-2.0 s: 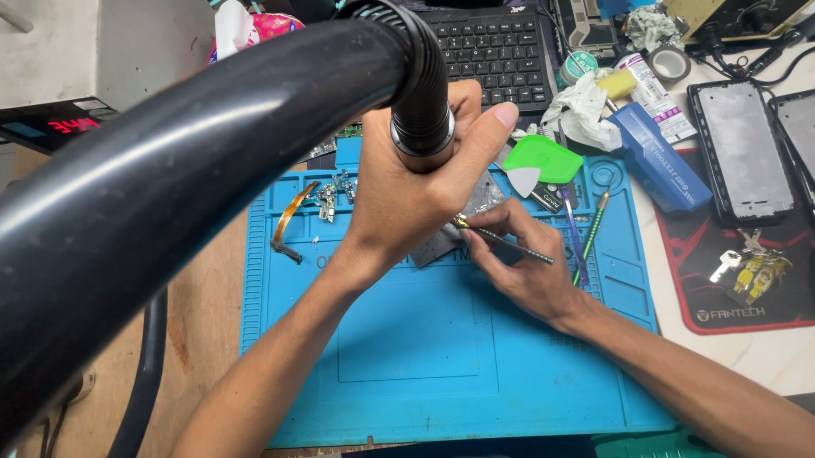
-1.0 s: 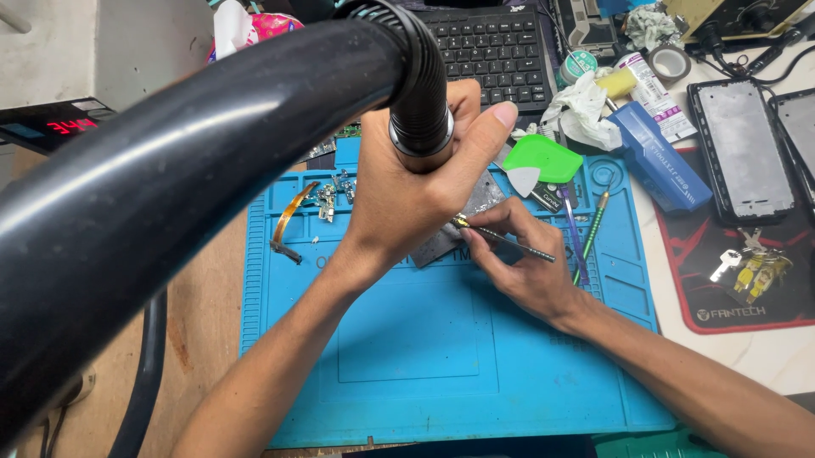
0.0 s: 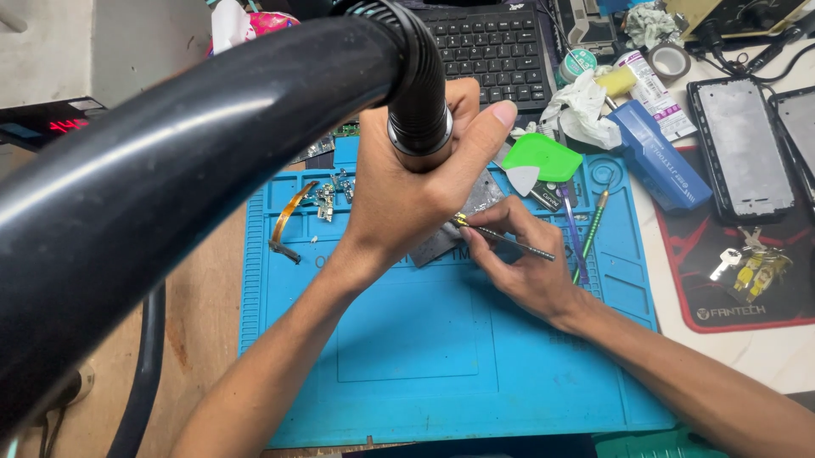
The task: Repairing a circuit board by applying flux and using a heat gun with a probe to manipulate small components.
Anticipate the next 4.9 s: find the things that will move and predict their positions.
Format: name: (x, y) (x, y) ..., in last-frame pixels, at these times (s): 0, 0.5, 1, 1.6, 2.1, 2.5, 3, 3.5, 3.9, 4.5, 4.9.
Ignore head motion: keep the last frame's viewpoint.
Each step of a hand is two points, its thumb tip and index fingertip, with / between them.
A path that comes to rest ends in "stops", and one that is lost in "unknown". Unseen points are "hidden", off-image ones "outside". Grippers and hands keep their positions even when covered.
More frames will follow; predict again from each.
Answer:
thin metal probe tool: (503, 238) (519, 243) (514, 243) stops
right hand: (467, 234)/(470, 225) (482, 235)/(489, 228) (477, 237)/(483, 229) stops

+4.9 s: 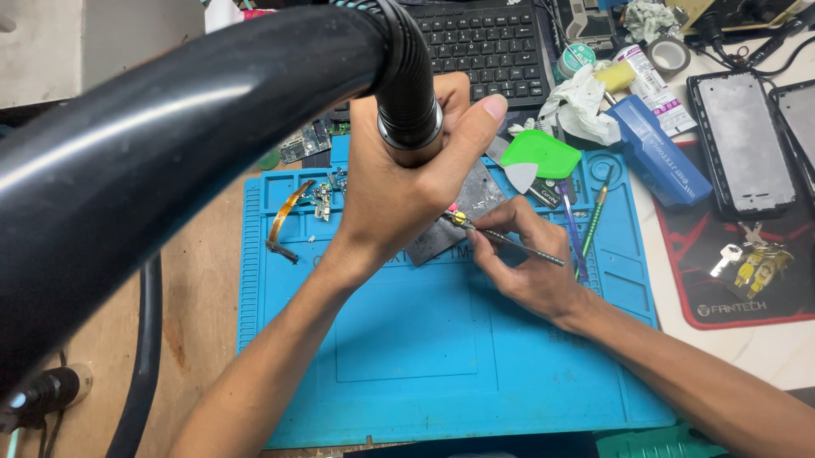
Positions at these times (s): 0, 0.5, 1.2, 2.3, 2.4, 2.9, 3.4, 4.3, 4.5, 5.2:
black hot air gun with hose: (409, 114) (409, 114) (409, 115) (410, 115) (410, 115) (409, 114) (407, 115) (387, 106) (388, 108) (402, 116)

